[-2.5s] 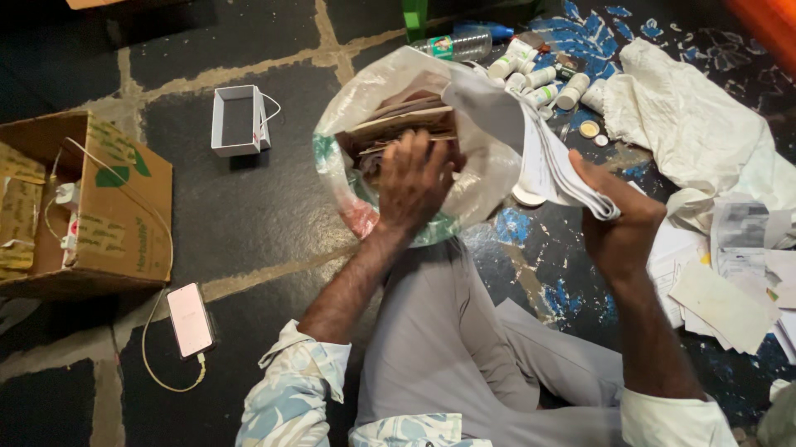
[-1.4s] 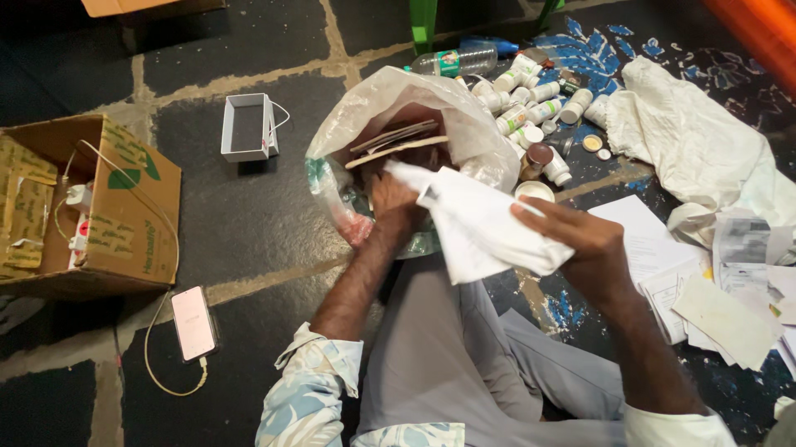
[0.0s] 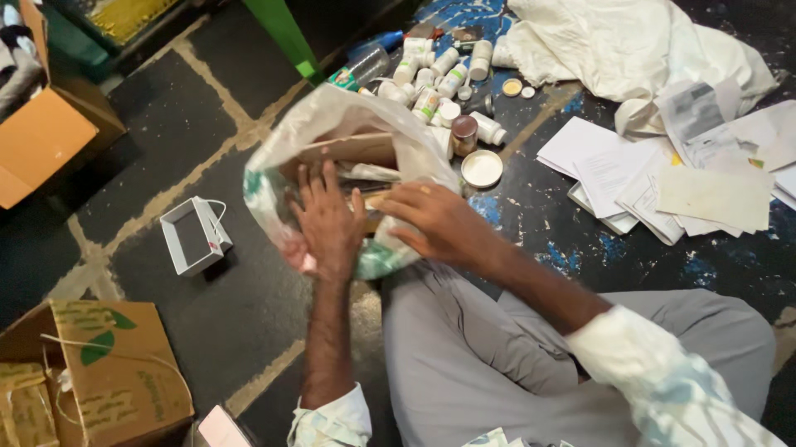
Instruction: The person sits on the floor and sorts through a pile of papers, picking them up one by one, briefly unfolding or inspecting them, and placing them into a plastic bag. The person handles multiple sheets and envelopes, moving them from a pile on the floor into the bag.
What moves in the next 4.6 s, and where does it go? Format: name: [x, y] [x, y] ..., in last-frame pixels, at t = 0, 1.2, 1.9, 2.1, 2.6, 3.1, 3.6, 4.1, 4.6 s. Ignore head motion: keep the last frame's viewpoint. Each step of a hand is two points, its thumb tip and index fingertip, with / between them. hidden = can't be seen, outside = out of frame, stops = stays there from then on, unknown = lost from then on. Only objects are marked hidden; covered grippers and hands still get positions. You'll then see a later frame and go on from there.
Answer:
cream paper sheet: [714, 196] [714, 196] [714, 196] [714, 196] [714, 196] [695, 181] [650, 160] [572, 179] [542, 195]
left hand: [358, 192]/[329, 159] [562, 288]/[552, 239] outside outside [576, 217]/[590, 194] [522, 208]/[526, 195] [530, 197]/[529, 177] [552, 190]/[535, 150] [539, 182]/[534, 152]
right hand: [397, 237]/[382, 204] [542, 265]/[541, 245] [543, 262]/[543, 241] [547, 257]/[548, 238] [585, 240]/[592, 223] [613, 193]/[687, 177] [661, 171]/[658, 169] [615, 168]/[605, 152] [564, 199]/[555, 188]

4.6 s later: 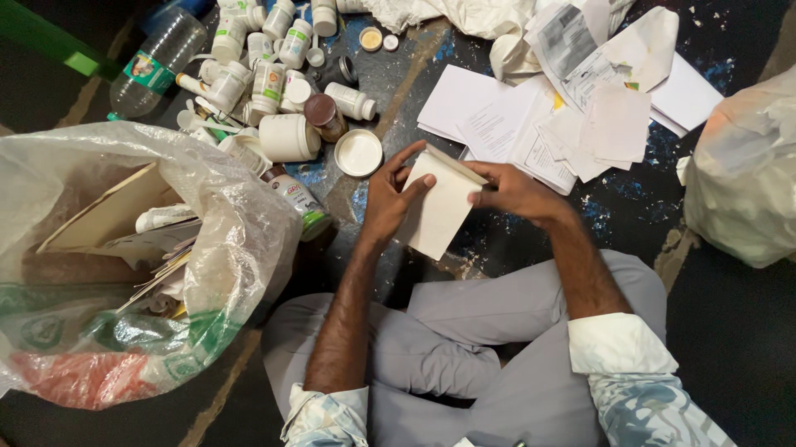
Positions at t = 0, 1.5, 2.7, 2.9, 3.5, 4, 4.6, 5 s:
cream paper sheet: [438, 202] [407, 164] hidden hidden hidden hidden hidden hidden
left hand: [434, 180]/[421, 142] [147, 218]/[104, 203] [197, 253]/[195, 256] [198, 258]/[197, 258] [194, 257]/[201, 260] [185, 238]/[161, 225] [280, 206]/[250, 184] [438, 175]/[433, 167]
right hand: [465, 195]/[456, 174] [445, 159]/[444, 144] [164, 210]/[168, 206] [173, 207]/[177, 199] [191, 215]/[190, 208] [136, 247]/[115, 233] [527, 182]/[529, 161] [585, 120]/[639, 88]

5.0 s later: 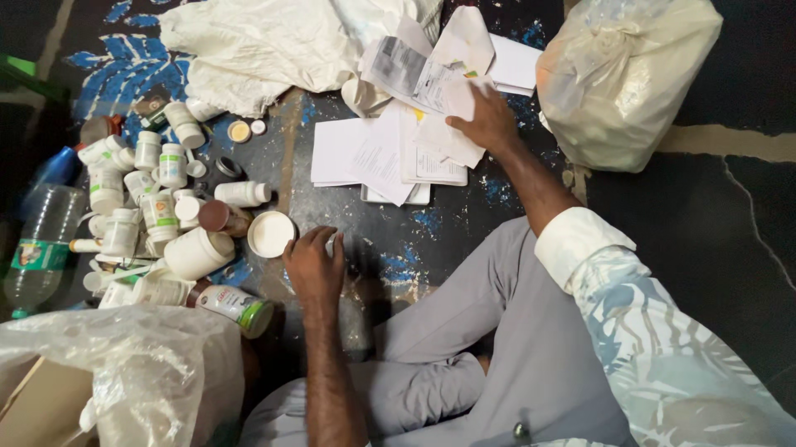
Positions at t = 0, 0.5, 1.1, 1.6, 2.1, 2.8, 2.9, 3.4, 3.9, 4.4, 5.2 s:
pale pink folded paper: [469, 102] [471, 100] [437, 133] [389, 227] [346, 215] [365, 206] [365, 206] [374, 217] [348, 188] [354, 179] [48, 440]
left hand: [338, 233]/[331, 228] [350, 232]/[344, 225] [352, 232]/[340, 219] [355, 242]/[348, 214] [346, 232]/[354, 232] [360, 243]/[340, 219] [362, 245]/[342, 223] [330, 235]/[333, 232] [300, 239]/[303, 230] [170, 346]/[131, 341] [109, 429]/[139, 436]
right hand: [446, 126]/[473, 84] [461, 133]/[500, 82] [453, 143]/[462, 113] [398, 194]/[383, 190] [370, 235]/[363, 204] [370, 220]/[366, 213] [369, 223]/[366, 210] [375, 223]/[387, 171] [364, 221]/[359, 211] [365, 218]/[366, 207] [39, 438]/[25, 440]

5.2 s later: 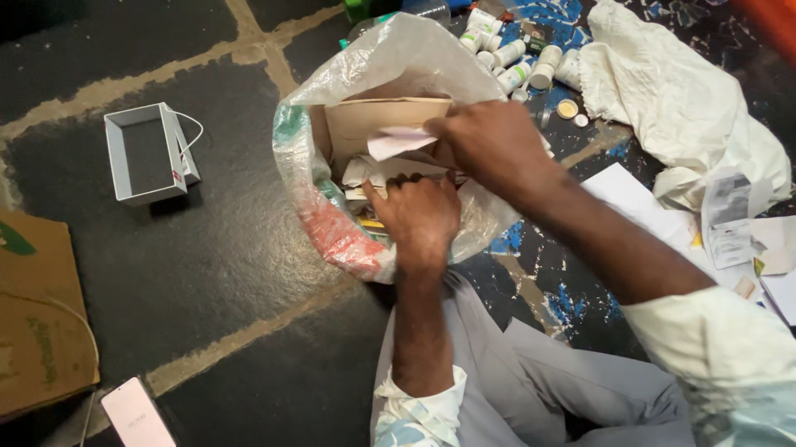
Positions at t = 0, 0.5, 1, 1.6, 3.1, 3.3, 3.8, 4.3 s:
pale pink folded paper: [403, 142] [387, 98] [485, 75] [463, 136] [429, 124] [429, 121] hidden hidden
left hand: [444, 180]/[427, 200] [454, 176]/[419, 166] [444, 149]/[411, 108] [444, 189]/[416, 187] [440, 198]/[416, 167] [441, 199]/[421, 173] [431, 199]/[412, 185] [431, 188]/[408, 172]
right hand: [452, 143]/[442, 133] [433, 114]/[423, 99] [534, 114]/[536, 91] [525, 150]/[508, 121] [471, 136]/[447, 96] [457, 151]/[444, 98] [441, 143]/[439, 135] [409, 144]/[412, 143]

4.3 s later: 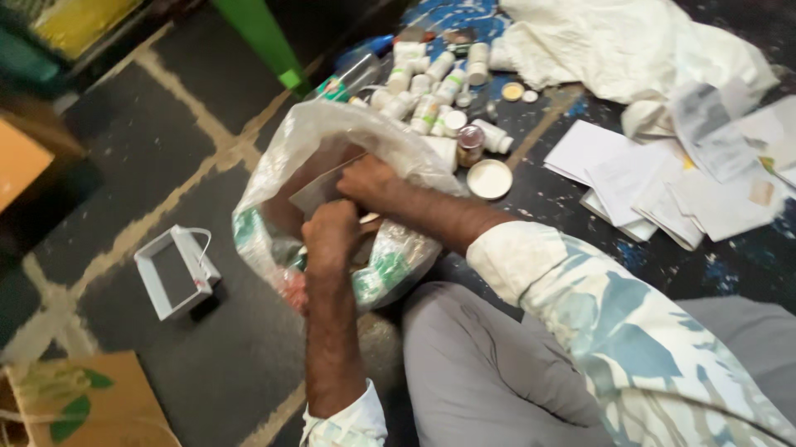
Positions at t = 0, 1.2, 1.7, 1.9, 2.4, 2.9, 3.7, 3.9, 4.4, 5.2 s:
small tan card: [761, 192] [761, 192] [767, 204] [769, 209] [774, 198] [722, 202] [629, 200] [522, 144] hidden hidden
left hand: [379, 223]/[357, 215] [580, 209]/[582, 194] [591, 217]/[593, 203] [595, 217]/[595, 203] [592, 218]/[592, 203] [593, 214]/[594, 194] [609, 205]/[628, 191] [502, 167]/[510, 155] [357, 180]/[328, 176] [490, 203]/[485, 181]
right hand: [350, 191]/[354, 189] [634, 238]/[636, 228] [760, 201]/[789, 192] [750, 208]/outside [731, 209]/[763, 188] [751, 195]/[762, 176] [656, 222]/[644, 213] [632, 223]/[624, 212] [616, 227]/[611, 216] [645, 219]/[640, 211]

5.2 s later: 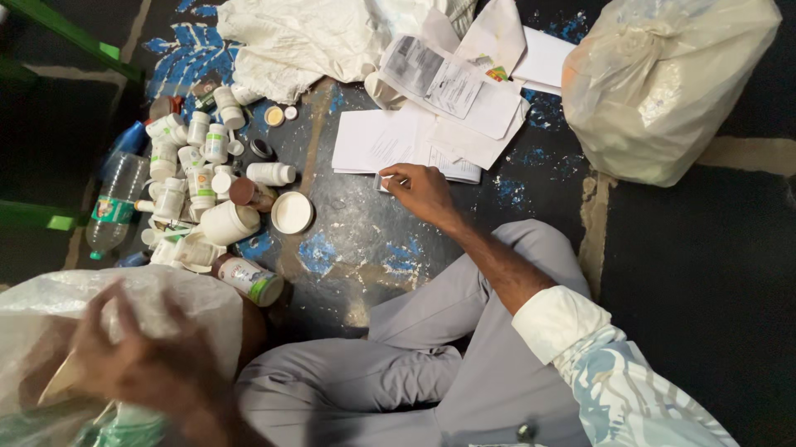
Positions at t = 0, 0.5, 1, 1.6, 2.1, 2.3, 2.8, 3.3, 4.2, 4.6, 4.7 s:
paper with black-and-white print: [448, 83] [448, 83] [448, 83] [383, 87] [375, 212] [363, 203] [367, 192] [389, 247] [381, 256] [373, 251] [364, 251]
left hand: [176, 300]/[141, 293] [327, 226]/[322, 214] [335, 226]/[330, 213] [334, 226]/[328, 213] [337, 218]/[342, 215] [330, 218]/[340, 220] [342, 226]/[343, 216] [333, 239]/[344, 226] [355, 232]/[358, 226] [346, 233]/[349, 226] [339, 234]/[343, 228]
right hand: [385, 183]/[383, 174] [390, 192]/[398, 164] [397, 139]/[412, 106] [395, 134]/[406, 119] [394, 197]/[388, 194] [386, 199]/[382, 195] [374, 210]/[377, 194] [376, 198]/[364, 190] [369, 231]/[368, 222] stops

